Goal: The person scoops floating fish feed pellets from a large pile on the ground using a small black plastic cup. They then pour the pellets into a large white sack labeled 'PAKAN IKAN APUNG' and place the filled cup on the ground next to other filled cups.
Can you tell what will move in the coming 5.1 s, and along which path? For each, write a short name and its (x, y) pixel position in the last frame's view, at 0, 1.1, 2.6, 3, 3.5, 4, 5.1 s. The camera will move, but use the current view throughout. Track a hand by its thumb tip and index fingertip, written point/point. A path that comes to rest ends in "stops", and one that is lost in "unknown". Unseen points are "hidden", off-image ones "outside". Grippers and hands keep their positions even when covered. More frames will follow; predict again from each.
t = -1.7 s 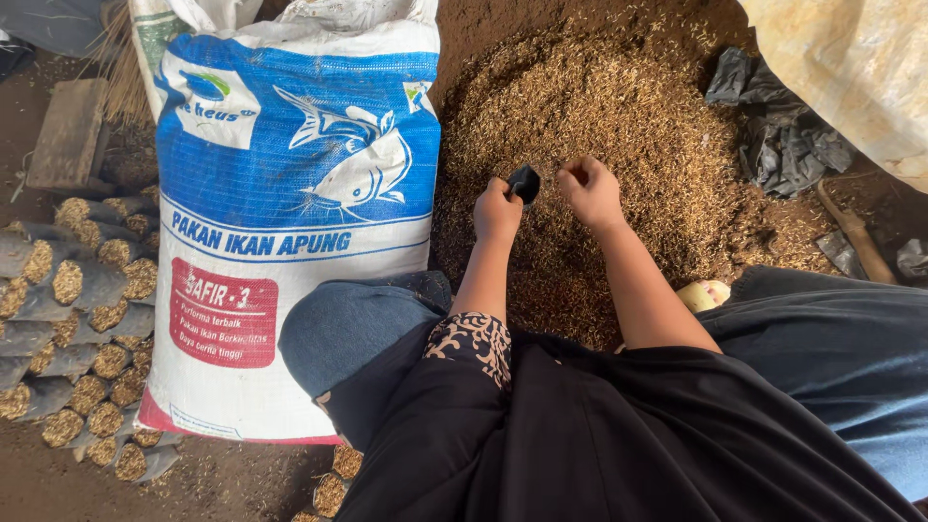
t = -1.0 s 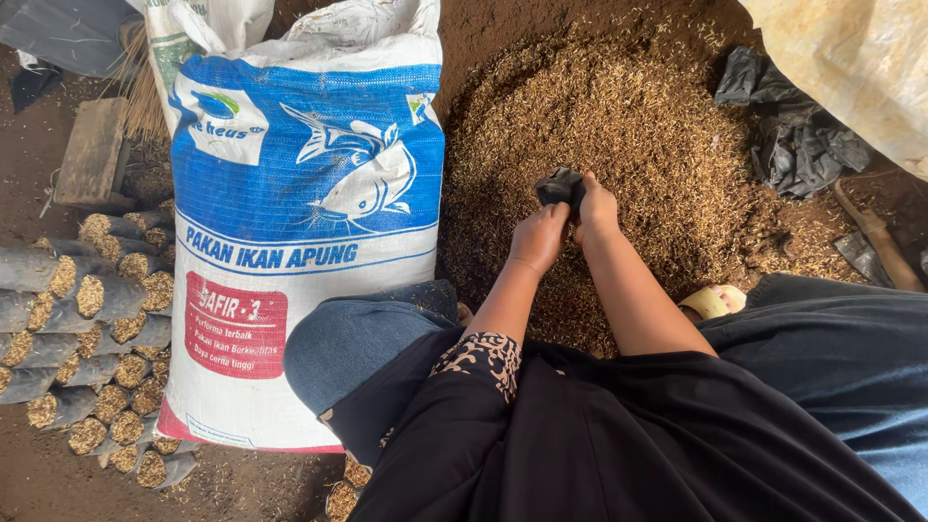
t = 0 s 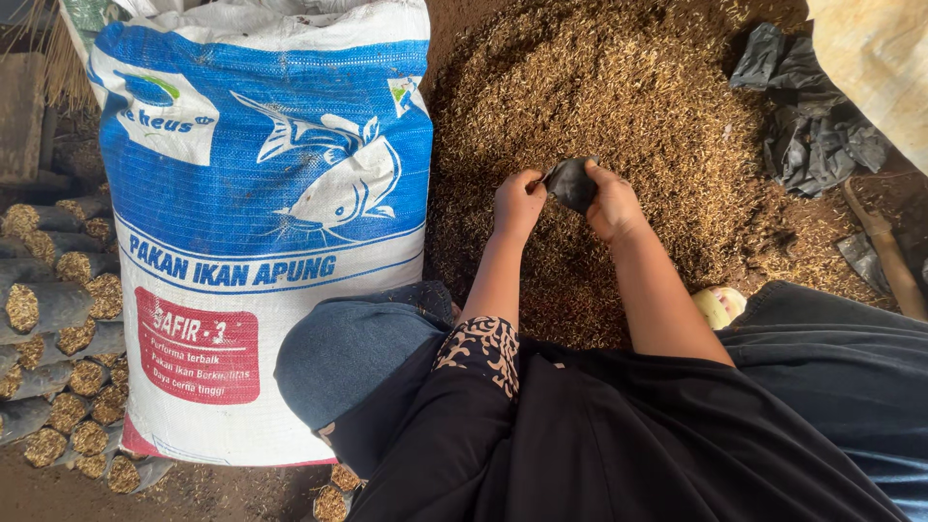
small black plastic planting bag: (571, 183) (584, 179) (569, 194) (572, 185) (570, 196) (536, 163) (561, 190)
left hand: (544, 178)/(540, 169) (555, 187)/(560, 178) (543, 186)/(541, 180) (578, 195)/(559, 169) (566, 185)/(560, 180) (516, 151)/(509, 151) (543, 176)/(535, 171)
right hand: (582, 159)/(568, 166) (607, 149)/(586, 154) (614, 149)/(564, 167) (598, 146)/(556, 178) (567, 163)/(555, 186) (522, 232)/(525, 177) (576, 169)/(579, 154)

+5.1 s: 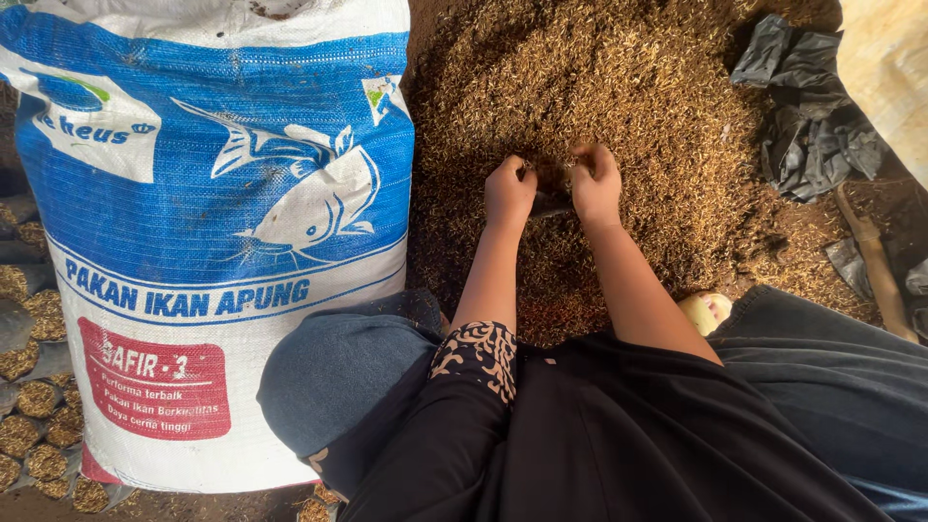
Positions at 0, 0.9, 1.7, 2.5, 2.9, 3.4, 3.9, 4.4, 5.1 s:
small black plastic planting bag: (550, 188) (551, 212) (563, 215) (553, 209) (579, 195) (558, 210) (552, 204) (548, 200) (595, 156)
left hand: (531, 173)/(522, 167) (549, 196)/(522, 188) (553, 194)/(544, 188) (547, 209)/(540, 214) (564, 190)/(554, 194) (555, 211)/(530, 228) (560, 227)/(545, 227) (537, 202)/(527, 211) (569, 144)/(561, 143)
right hand: (567, 168)/(570, 152) (549, 131)/(564, 74) (583, 192)/(580, 176) (570, 223)/(585, 187) (603, 176)/(603, 179) (586, 218)/(586, 189) (565, 220)/(562, 212) (565, 195)/(573, 196) (618, 140)/(612, 145)

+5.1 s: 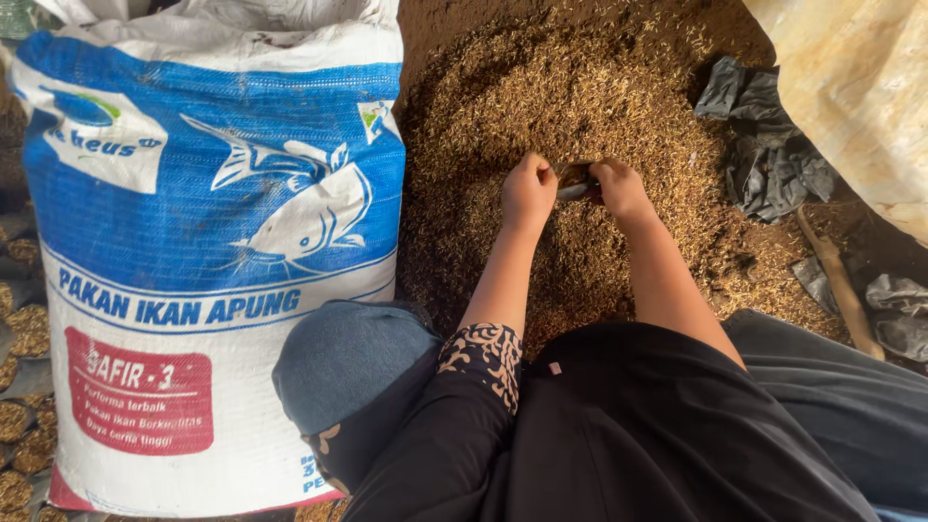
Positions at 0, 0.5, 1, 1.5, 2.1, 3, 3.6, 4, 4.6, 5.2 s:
small black plastic planting bag: (574, 181) (567, 168) (561, 153) (573, 166) (557, 172) (549, 167) (554, 171) (553, 170) (558, 174) (549, 167)
left hand: (550, 170)/(543, 169) (573, 188)/(568, 189) (554, 166)/(550, 166) (554, 182)/(550, 186) (549, 177)/(546, 166) (537, 181)/(537, 176) (537, 177)/(525, 181) (542, 170)/(527, 173) (541, 169)/(537, 168) (449, 153)/(449, 146)
right hand: (595, 167)/(590, 171) (573, 213)/(570, 191) (559, 194)/(557, 180) (588, 176)/(612, 170) (580, 192)/(578, 176) (540, 215)/(545, 183) (577, 189)/(565, 180) (551, 269)/(557, 234) (581, 159)/(575, 145) (459, 242)/(445, 195)

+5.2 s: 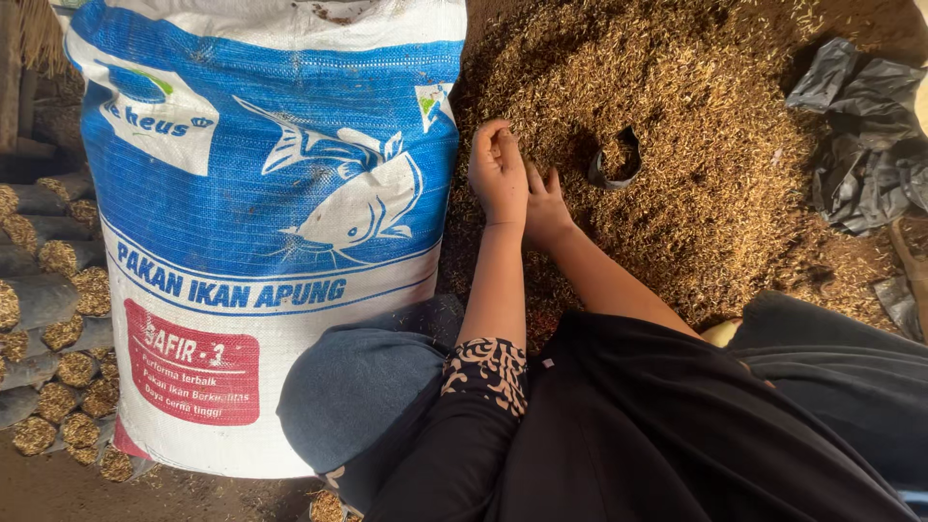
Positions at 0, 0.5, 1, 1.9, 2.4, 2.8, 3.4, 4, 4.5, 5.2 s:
small black plastic planting bag: (615, 158) (615, 158) (620, 160) (609, 174) (618, 175) (615, 166) (621, 166) (616, 178) (607, 183) (602, 192)
left hand: (505, 133)/(506, 125) (555, 147)/(556, 147) (602, 160)/(591, 158) (601, 169)/(593, 167) (606, 171)/(584, 166) (602, 170)/(588, 161) (613, 148)/(599, 146) (605, 162)/(586, 155) (594, 176)/(571, 163) (591, 185)/(571, 191)
right hand: (505, 226)/(495, 175) (601, 196)/(598, 177) (641, 141)/(639, 126) (626, 189)/(617, 168) (630, 169)/(646, 169) (622, 179)/(639, 163) (630, 156)/(644, 148) (622, 172)/(632, 177) (610, 177)/(635, 179) (589, 227)/(609, 156)

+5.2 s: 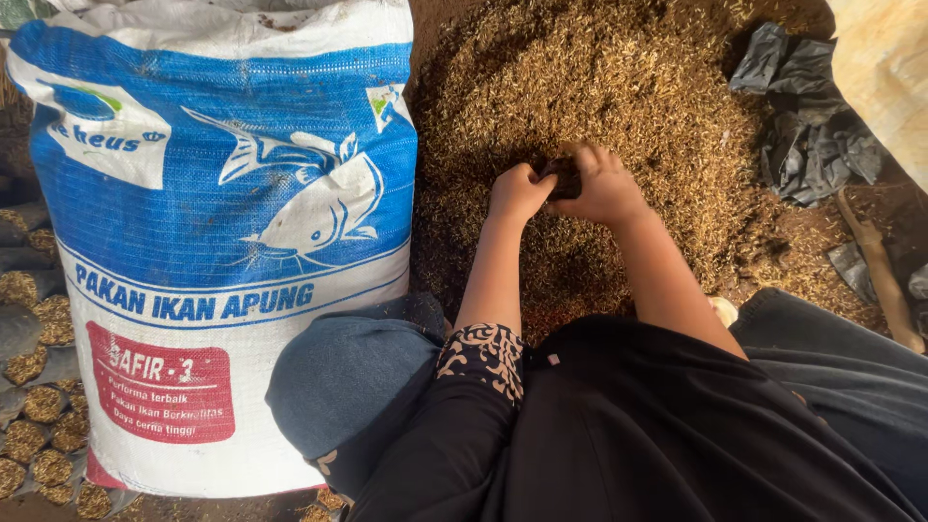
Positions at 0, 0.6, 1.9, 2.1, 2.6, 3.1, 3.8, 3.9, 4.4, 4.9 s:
left hand: (553, 175)/(536, 183) (540, 172)/(532, 177) (546, 179)/(540, 182) (552, 179)/(539, 170) (556, 170)/(552, 165) (564, 188)/(543, 214) (548, 184)/(530, 194) (544, 187)/(529, 195) (556, 184)/(545, 194) (550, 187)/(543, 188)
right hand: (554, 215)/(567, 146) (575, 231)/(565, 215) (576, 210)/(558, 174) (595, 183)/(577, 170) (564, 168)/(568, 161) (570, 187)/(589, 178) (594, 227)/(588, 214) (599, 206)/(599, 196) (589, 192)/(582, 157) (580, 205)/(568, 170)

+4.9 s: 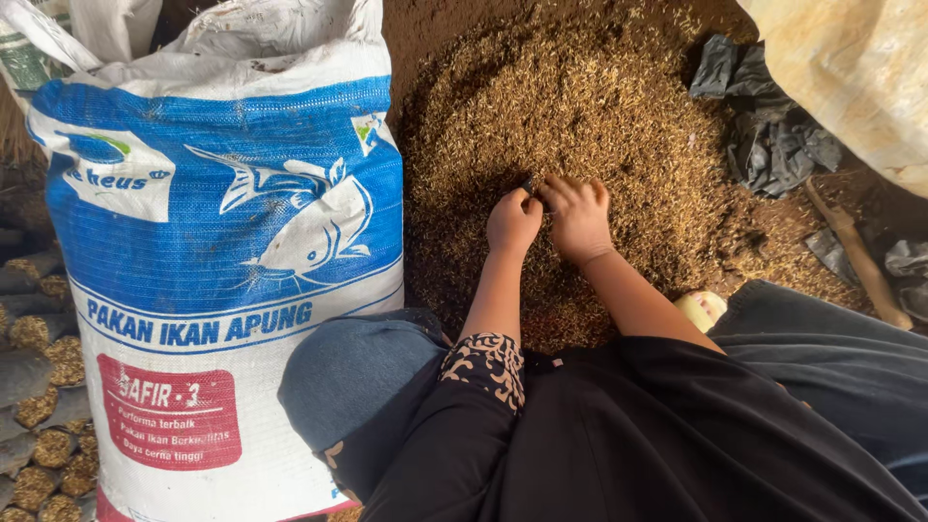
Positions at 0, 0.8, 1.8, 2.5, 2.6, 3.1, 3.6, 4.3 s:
small black plastic planting bag: (536, 193) (545, 189) (556, 188) (548, 203) (549, 205) (559, 202) stops
left hand: (534, 199)/(527, 201) (543, 182)/(538, 177) (542, 215)/(533, 178) (552, 216)/(537, 176) (547, 219)/(537, 178) (570, 220)/(544, 170) (580, 219)/(543, 176) (581, 218)/(540, 176)
right hand: (564, 213)/(549, 182) (556, 178)/(557, 173) (545, 212)/(573, 166) (546, 231)/(543, 194) (546, 228)/(542, 195) (554, 231)/(566, 188) (597, 196)/(591, 179) (584, 181)/(580, 162)

